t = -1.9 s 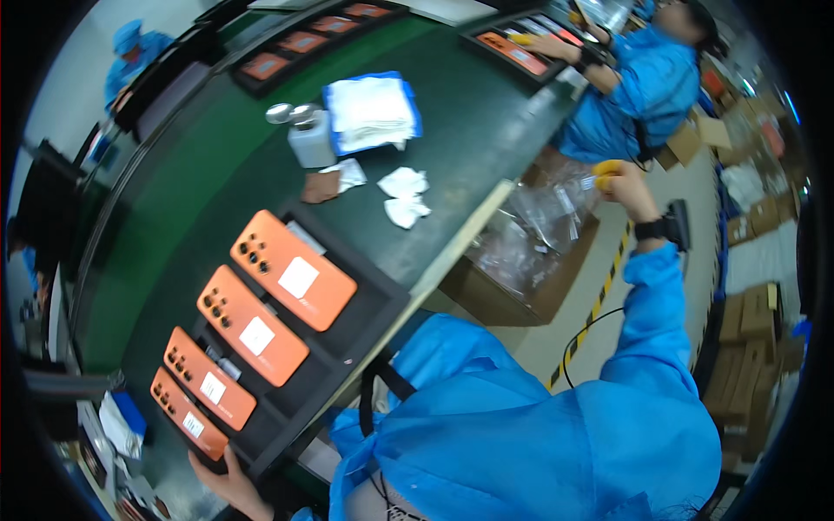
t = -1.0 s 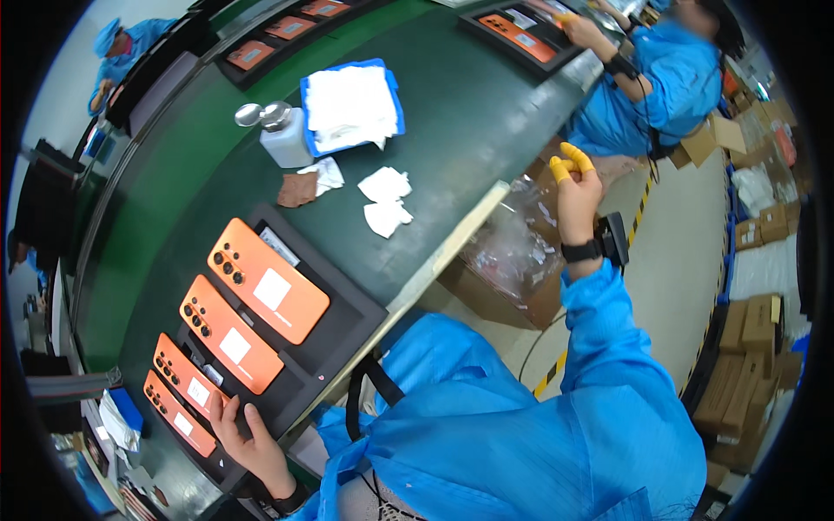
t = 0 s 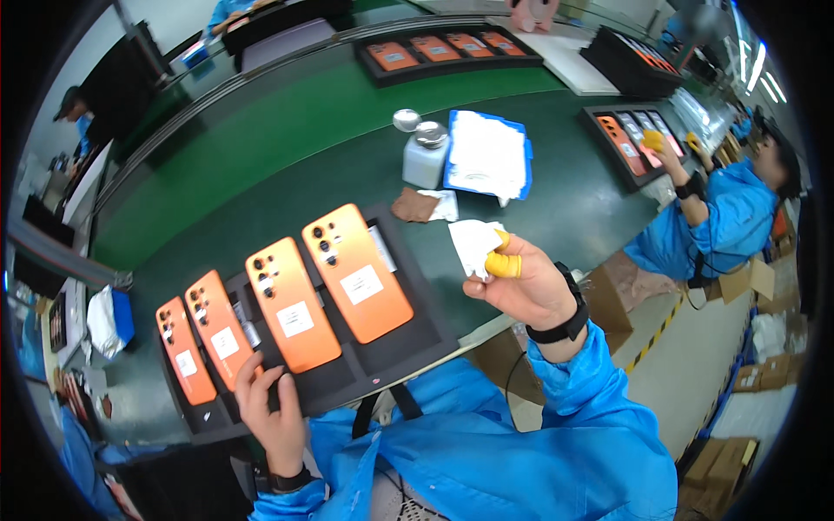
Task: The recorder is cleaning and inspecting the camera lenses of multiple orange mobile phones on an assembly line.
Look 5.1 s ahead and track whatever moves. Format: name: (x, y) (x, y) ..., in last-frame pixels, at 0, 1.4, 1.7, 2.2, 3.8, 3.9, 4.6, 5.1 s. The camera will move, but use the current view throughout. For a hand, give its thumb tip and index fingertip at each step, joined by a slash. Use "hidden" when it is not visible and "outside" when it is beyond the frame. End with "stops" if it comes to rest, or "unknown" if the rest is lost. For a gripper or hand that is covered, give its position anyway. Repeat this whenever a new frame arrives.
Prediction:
small white cleaning wipe: (477, 246) (358, 267) (355, 268) (348, 241) (353, 216) (346, 216) (366, 214) (361, 213)
left hand: (284, 381)/(278, 375) (408, 366)/(385, 324) stops
right hand: (494, 253)/(472, 231) (369, 276)/(349, 263) (371, 283)/(351, 270) (364, 262)/(347, 250) (363, 237)/(362, 229) (356, 236)/(357, 229) (373, 228)/(369, 221) (374, 232)/(371, 226)

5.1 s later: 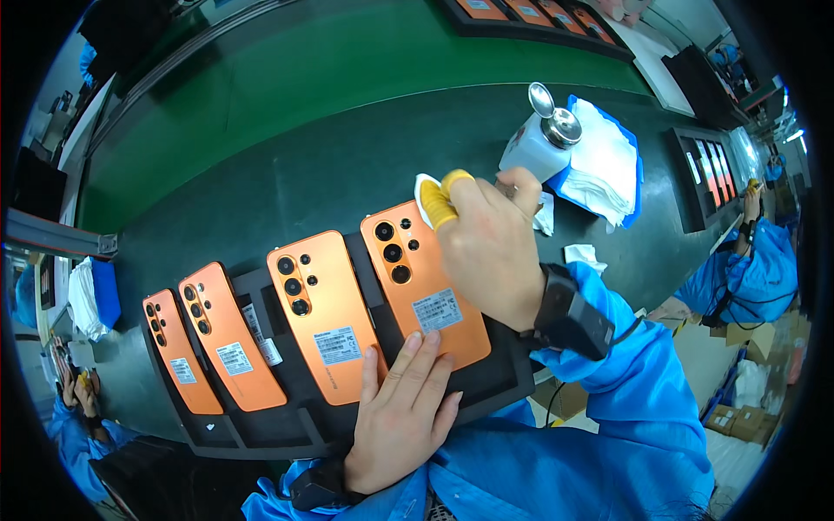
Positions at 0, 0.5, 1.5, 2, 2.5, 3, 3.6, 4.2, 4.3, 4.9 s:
small white cleaning wipe: (424, 193) (569, 128) (375, 250) (318, 303) (296, 279) (326, 244) (298, 269) (341, 224) (348, 228) (298, 197)
right hand: (451, 231)/(448, 223) (595, 162)/(592, 151) (417, 278)/(397, 260) (365, 321)/(332, 304) (336, 291)/(339, 287) (359, 287)/(343, 267) (332, 286)/(328, 272) (362, 258)/(370, 259) (375, 269)/(380, 270) (329, 210)/(306, 198)

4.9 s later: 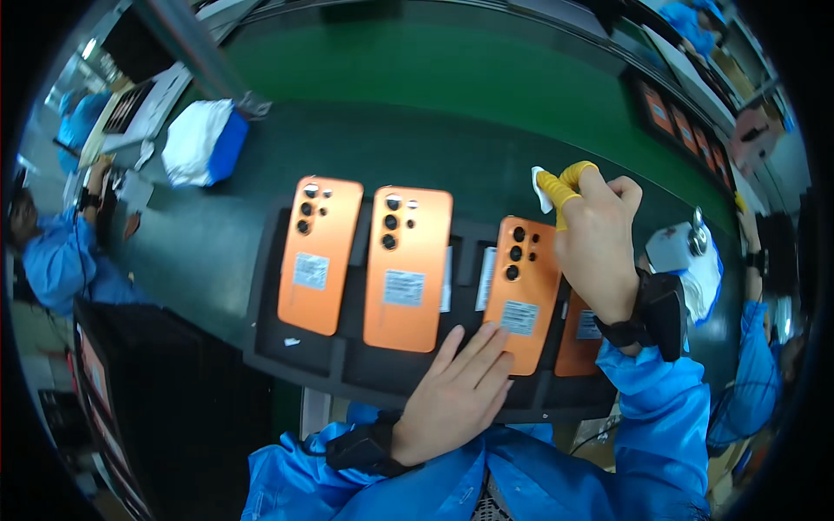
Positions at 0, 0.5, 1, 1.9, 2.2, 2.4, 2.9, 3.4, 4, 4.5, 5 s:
small white cleaning wipe: (540, 186) (379, 218) (390, 209) (378, 194) (448, 200) (382, 182) (453, 201) (442, 194) (458, 165) (464, 218) (414, 162)
left hand: (501, 384)/(505, 360) (405, 357)/(396, 325) (406, 358)/(399, 325) (405, 358)/(397, 326) (404, 361)/(397, 330) (402, 361)/(397, 330) (401, 363)/(395, 332) (401, 362)/(395, 332) (404, 359)/(398, 330) (399, 363)/(392, 333) (405, 360)/(401, 330)
right hand: (560, 211)/(546, 191) (414, 246)/(392, 233) (419, 241)/(412, 234) (409, 222)/(404, 211) (460, 234)/(455, 219) (417, 204)/(401, 197) (472, 238)/(461, 225) (463, 226)/(453, 209) (477, 181)/(478, 185) (488, 240)/(471, 222) (430, 180)/(433, 179)

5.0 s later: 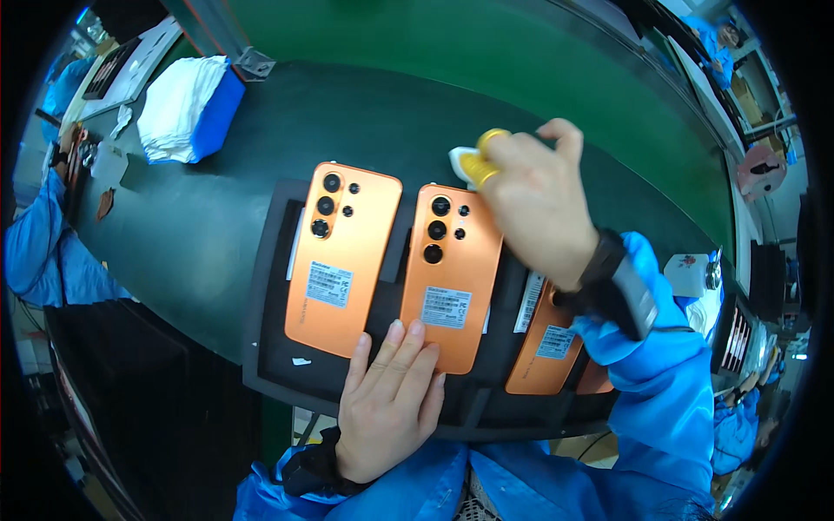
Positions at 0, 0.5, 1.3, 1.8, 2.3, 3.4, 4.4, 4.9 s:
small white cleaning wipe: (460, 162) (315, 239) (317, 216) (336, 217) (313, 173) (322, 186) (363, 139) (350, 175)
left hand: (431, 381)/(429, 351) (349, 352)/(332, 322) unknown
right hand: (478, 186)/(480, 185) (360, 250)/(349, 239) (357, 241)/(345, 231) (391, 254)/(367, 242) (354, 196)/(350, 195) (368, 204)/(363, 202) (392, 156)/(397, 160) (383, 204)/(364, 187)

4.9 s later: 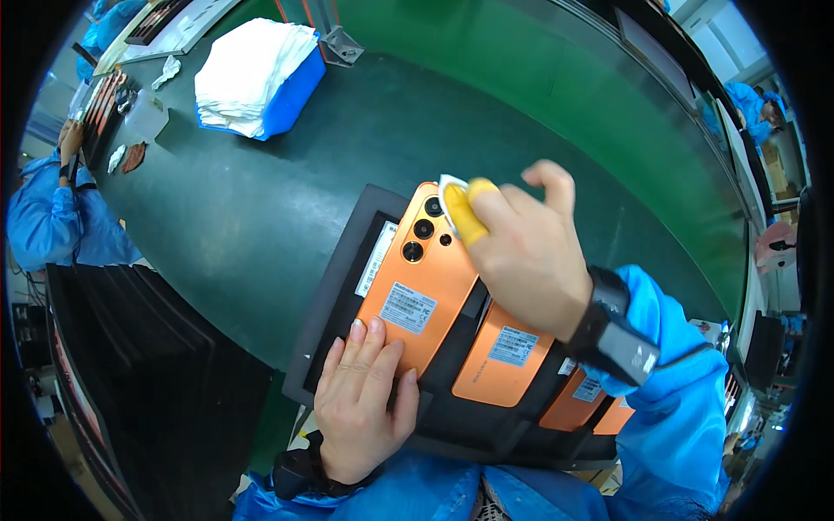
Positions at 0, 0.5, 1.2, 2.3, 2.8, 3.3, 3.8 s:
black foam tray with four orange phones: (547, 371) (547, 371) (547, 371) (531, 394) (512, 415) (532, 428) (548, 425)
small white cleaning wipe: (447, 194) (429, 213) (476, 208) (395, 367) (344, 352) (451, 362) (511, 369)
left hand: (406, 374)/(394, 342) (405, 373)/(395, 341) (402, 371)/(394, 342) (288, 392)/(296, 353) (259, 405)/(281, 356) (252, 393)/(274, 343) (251, 376)/(276, 331)
right hand: (475, 233)/(459, 210) (465, 250)/(447, 229) (493, 246)/(482, 221) (430, 388)/(409, 371) (376, 376)/(378, 369) (482, 385)/(466, 367) (537, 381)/(512, 376)

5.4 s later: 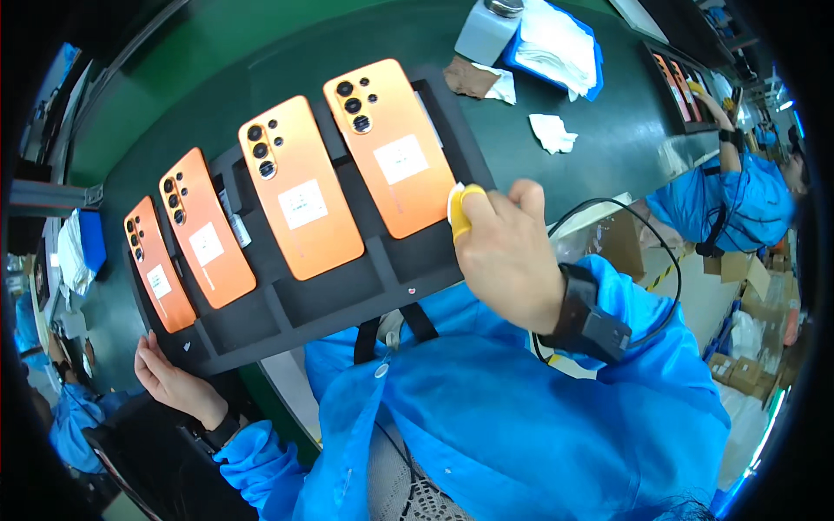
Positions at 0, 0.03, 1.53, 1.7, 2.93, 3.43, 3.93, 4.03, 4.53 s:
black foam tray with four orange phones: (293, 224) (293, 223) (302, 261) (303, 261) (282, 261) (251, 237) (200, 148) (220, 136) (252, 43)
small white cleaning wipe: (455, 201) (459, 209) (543, 157) stops
left hand: (140, 353)/(143, 338) (140, 352)/(143, 338) (157, 336)/(172, 353) (158, 337)/(172, 352) (185, 363)/(179, 368) (146, 350)/(162, 358) (110, 288)/(129, 290) (113, 268)/(135, 273) (168, 143)/(148, 139)
right hand: (467, 243)/(470, 243) (470, 250)/(473, 250) (504, 253)/(512, 210) (505, 253)/(514, 210) (488, 230)/(503, 196) (477, 188)/(492, 151) (387, 70)/(405, 29) (359, 99)/(377, 42) (329, 179)/(313, 145)

